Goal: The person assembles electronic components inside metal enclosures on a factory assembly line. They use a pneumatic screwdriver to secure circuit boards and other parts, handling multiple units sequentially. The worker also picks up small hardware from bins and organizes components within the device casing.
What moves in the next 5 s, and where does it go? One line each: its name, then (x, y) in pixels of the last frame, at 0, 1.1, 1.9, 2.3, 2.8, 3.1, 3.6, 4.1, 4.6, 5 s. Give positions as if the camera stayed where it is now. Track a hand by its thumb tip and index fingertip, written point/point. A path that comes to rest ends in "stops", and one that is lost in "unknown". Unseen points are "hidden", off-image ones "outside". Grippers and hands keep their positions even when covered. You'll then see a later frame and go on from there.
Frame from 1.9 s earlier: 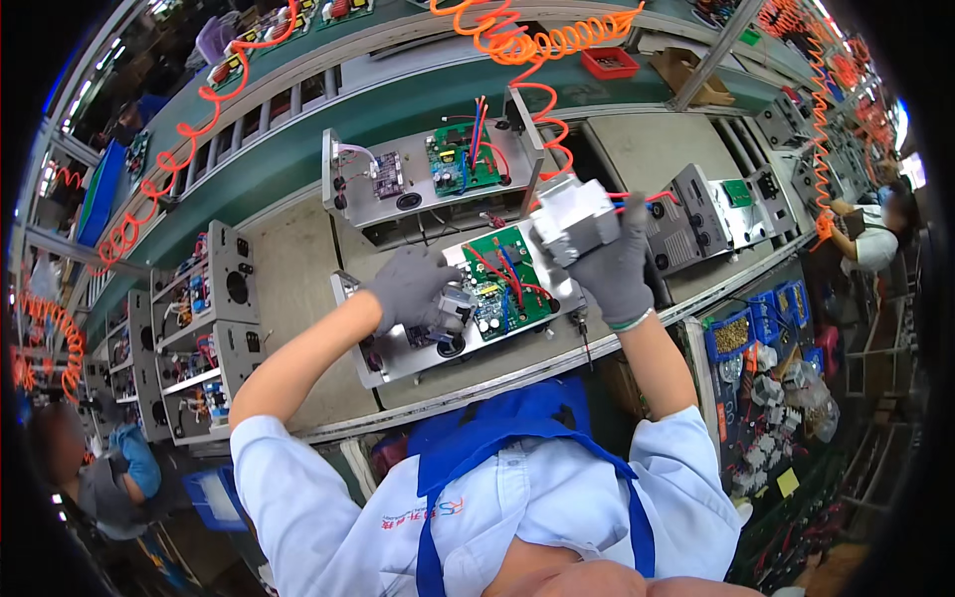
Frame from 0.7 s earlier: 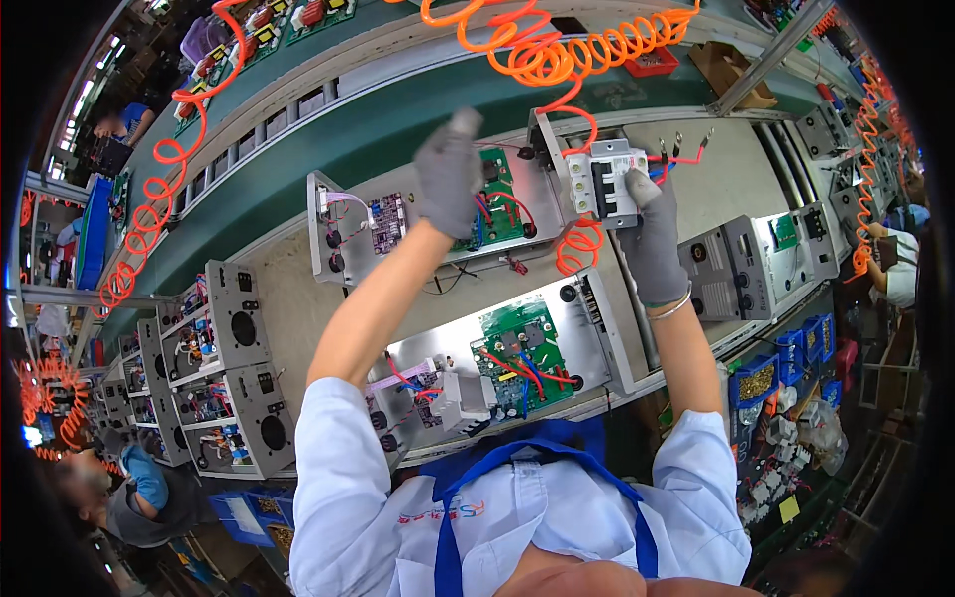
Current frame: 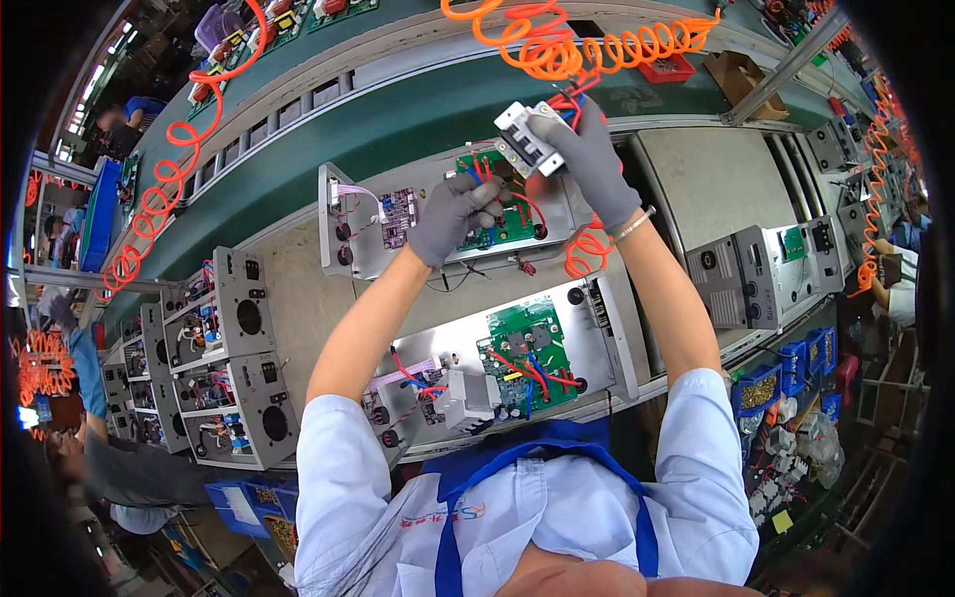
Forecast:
grey circuit breaker with leads: (534, 134) (523, 136) (522, 140) (521, 143) (539, 168) (563, 176) (579, 174) (563, 173) (568, 172) (571, 171)
pneumatic screwdriver: hidden hidden hidden hidden hidden hidden (638, 332) (683, 301) (756, 155) (683, 90)
red and blue circuit board wires: (483, 179) (486, 185) (487, 187) (476, 189) (497, 201) (523, 204) (546, 196) (532, 198) (527, 200) (525, 201)
left hand: (489, 184)/(500, 189) (513, 186)/(513, 181) (517, 189)/(516, 189) (537, 195)/(503, 165) (546, 211)/(516, 167) (560, 220)/(534, 172) (556, 219)/(534, 166) (552, 217)/(530, 170) (559, 216)/(534, 173) (566, 216)/(539, 175)
right hand: (540, 125)/(554, 105) (532, 107)/(526, 118) (530, 111)/(526, 123) (530, 117)/(528, 123) (560, 154)/(563, 161) (592, 177)/(590, 185) (603, 296)/(617, 278) (682, 283)/(695, 260) (753, 135)/(738, 56) (604, 87)/(604, 11)

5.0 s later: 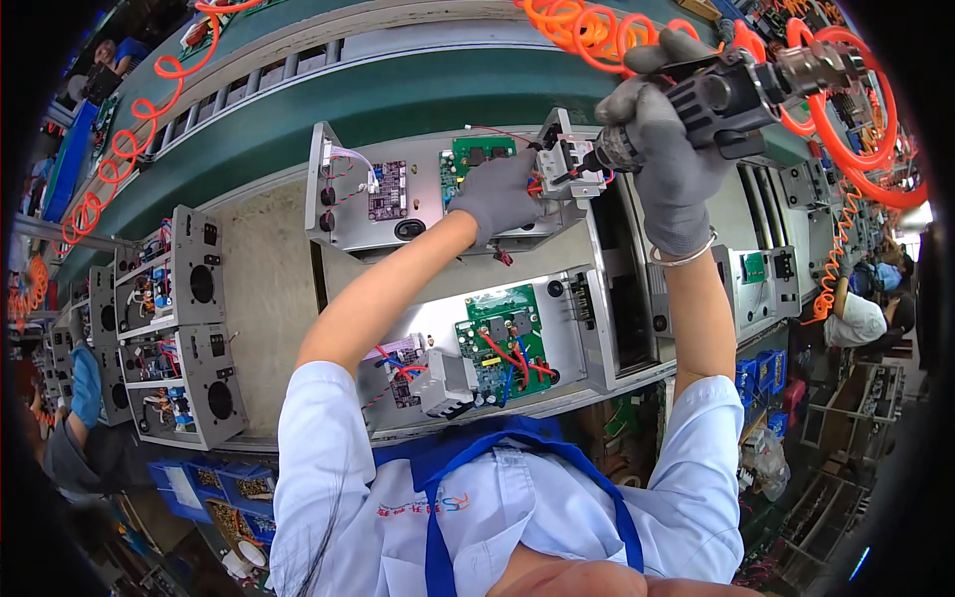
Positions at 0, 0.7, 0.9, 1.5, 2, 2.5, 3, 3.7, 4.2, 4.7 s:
pneumatic screwdriver: (694, 113) (640, 79) (658, 89) (605, 145) (610, 146) (605, 146) (589, 145) (702, 103) (637, 73) (595, 51)
left hand: (557, 210)/(534, 168) (561, 208)/(536, 169) (554, 209)/(535, 168) (515, 162)/(527, 168) (538, 178)/(536, 177) (540, 181)/(536, 180) (547, 188)/(535, 162) (564, 202)/(543, 162) stops
right hand: (649, 95)/(665, 32) (611, 64)/(602, 39) (610, 93)/(628, 68) (581, 165)/(608, 143) (585, 165)/(611, 149) (581, 166)/(609, 144) (575, 169)/(600, 145) (680, 65)/(666, 52) (601, 54)/(601, 25) (547, 34)/(551, 31)

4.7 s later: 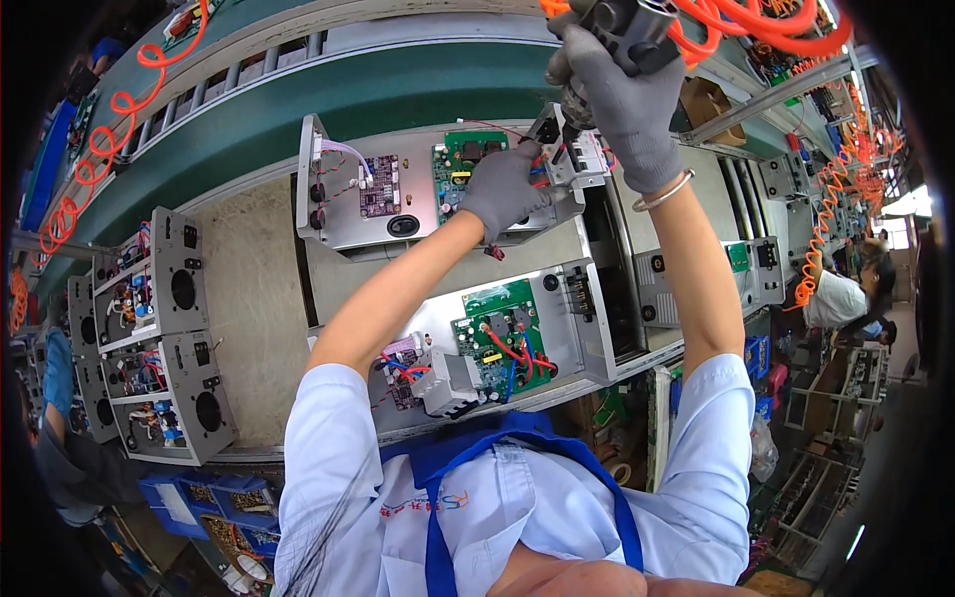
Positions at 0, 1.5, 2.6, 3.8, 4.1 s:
grey circuit breaker with leads: (577, 160) (562, 158) (555, 159) (567, 164) (562, 168)
pneumatic screwdriver: (612, 48) (594, 139) (583, 137) (605, 147) (602, 148)
red and blue circuit board wires: (539, 175) (534, 171) (528, 174) (534, 188) (504, 179)
left hand: (563, 195)/(535, 158) (518, 165)/(522, 161) (522, 170)/(522, 159) (537, 169)/(533, 162) (515, 117)/(527, 119)
right hand: (564, 27)/(569, 25) (576, 162)/(601, 144) (574, 166)/(592, 136) (587, 170)/(600, 151) (585, 170)/(601, 144)

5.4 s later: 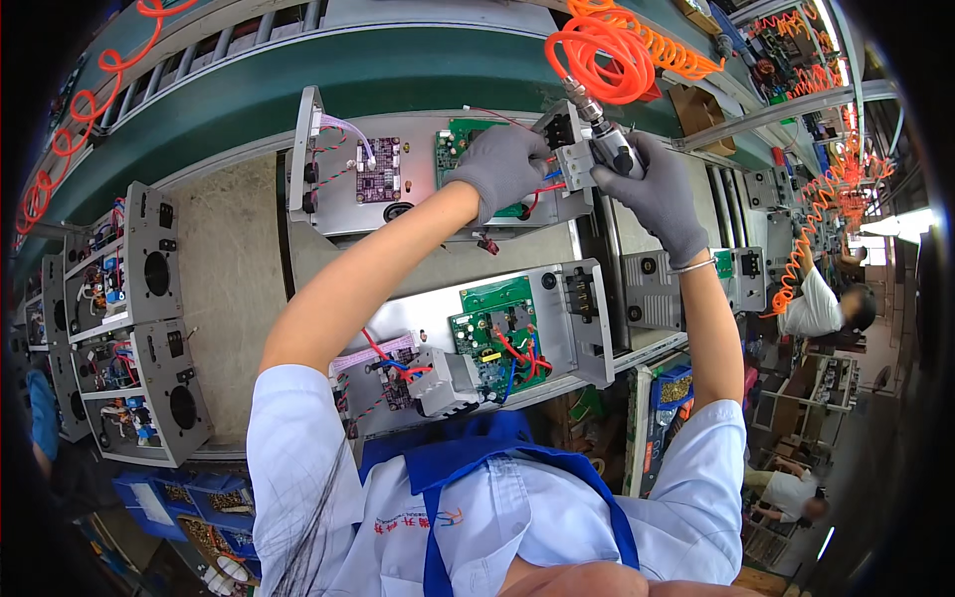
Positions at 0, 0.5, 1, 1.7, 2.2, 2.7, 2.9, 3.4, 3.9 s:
grey circuit breaker with leads: (576, 166) (575, 163) (586, 160) (588, 163) (581, 152) (537, 107) (546, 114) stops
grey circuit breaker with leads: (445, 384) (445, 384) (445, 384) (445, 384) (445, 384) (445, 384) (445, 384) (453, 386) (526, 467)
pneumatic screwdriver: (615, 152) (610, 147) (698, 175) (731, 107) (746, 100) (754, 302) (755, 323) (568, 350) (547, 368)
red and blue circuit board wires: (549, 175) (551, 176) (549, 168) (549, 174) (540, 161) (501, 128) (508, 157) stops
left hand: (539, 167)/(544, 161) (562, 193)/(546, 131) (566, 192)/(551, 146) (565, 192)/(547, 148) (562, 179)/(533, 141) (520, 152)/(489, 122) (497, 266)/(478, 190) (446, 402)/(465, 332) (499, 472)/(536, 342)
right hand: (598, 175)/(615, 147) (598, 171)/(614, 147) (671, 144)/(662, 138) (693, 65)/(687, 38) (716, 43)/(696, 15) (798, 280)/(774, 213) (773, 307)/(755, 248) (556, 323)/(560, 305) (576, 480)/(658, 406)

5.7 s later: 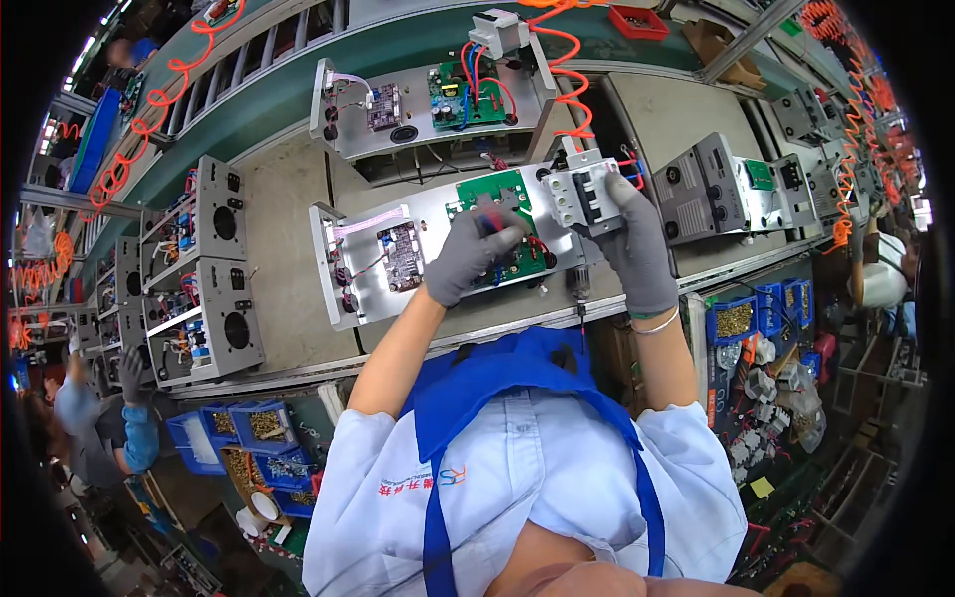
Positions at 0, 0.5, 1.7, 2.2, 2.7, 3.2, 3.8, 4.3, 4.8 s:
grey circuit breaker with leads: (583, 196) (559, 186) (539, 173) (535, 175) (534, 171) (529, 178) (521, 188) (490, 197) (474, 198)
pneumatic screwdriver: (577, 278) (577, 278) (577, 278) (577, 278) (577, 278) (577, 278) (577, 278) (581, 273) (699, 177)
red and blue circuit board wires: (498, 225) (497, 220) (489, 236) (492, 233) (494, 232) (507, 223) (497, 223) (469, 238) (452, 230)
left hand: (519, 235)/(524, 223) (517, 226)/(518, 229) (515, 233)/(519, 226) (514, 233)/(518, 229) (514, 230)/(519, 229) (541, 229)/(493, 181) (526, 227)/(491, 193) (504, 232)/(485, 210) (487, 230)/(460, 212)
right hand: (618, 179)/(592, 168) (586, 163)/(564, 156) (564, 140)/(545, 150) (560, 142)/(539, 148) (559, 141)/(542, 144) (540, 154)/(537, 165) (616, 146)/(606, 155) (562, 252)/(580, 232) (699, 155)/(679, 120)

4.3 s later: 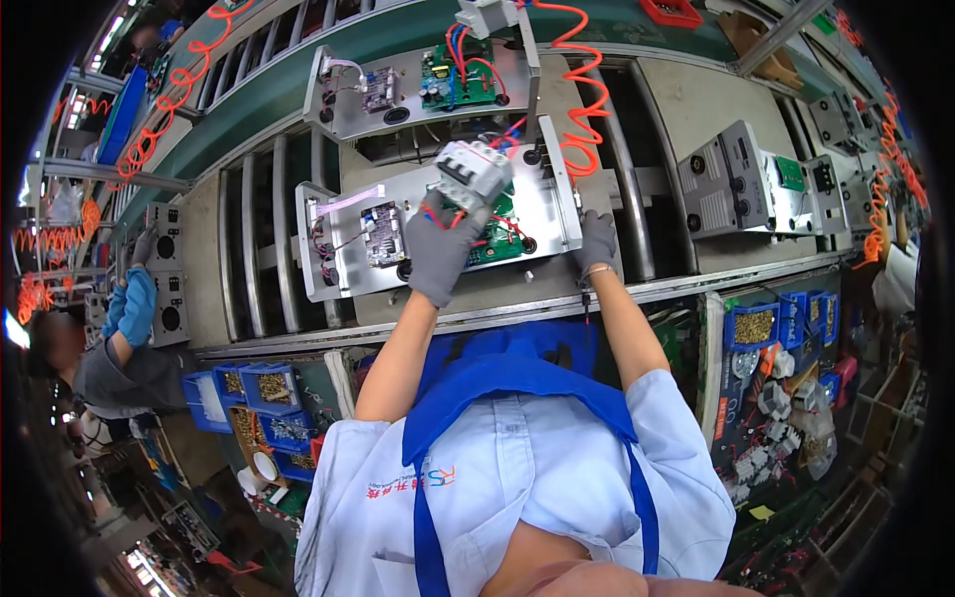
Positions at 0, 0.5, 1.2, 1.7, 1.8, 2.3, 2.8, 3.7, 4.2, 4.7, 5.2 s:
grey circuit breaker with leads: (470, 176) (460, 177) (473, 168) (472, 171) (472, 171) (477, 178) (493, 164) stops
pneumatic screwdriver: (585, 261) (690, 150) (374, 101) (416, 85) (427, 76) (421, 86) (355, 93) (386, 78) (353, 66) (414, 70) (431, 70)
red and blue circuit board wires: (448, 218) (436, 210) (461, 205) (462, 200) (462, 200) (469, 192) (471, 183) (468, 181) (458, 190) (456, 199) (439, 202)
left hand: (485, 213)/(469, 190) (473, 210)/(448, 191) (483, 207)/(447, 185) (487, 208)/(450, 179) (486, 208)/(451, 177) (490, 204)/(459, 170) (471, 198)/(469, 203) (484, 196)/(475, 160) (466, 195)/(448, 174) (443, 198)/(449, 192) (388, 215)/(379, 200)
right hand: (568, 238)/(589, 219) (704, 133)/(682, 93) (450, 89)/(441, 47) (436, 116)/(420, 68) (436, 114)/(419, 65) (425, 147)/(395, 99) (433, 110)/(414, 62) (450, 114)/(433, 65) (479, 77)/(467, 25) (500, 77)/(502, 33) (483, 85)/(485, 42)

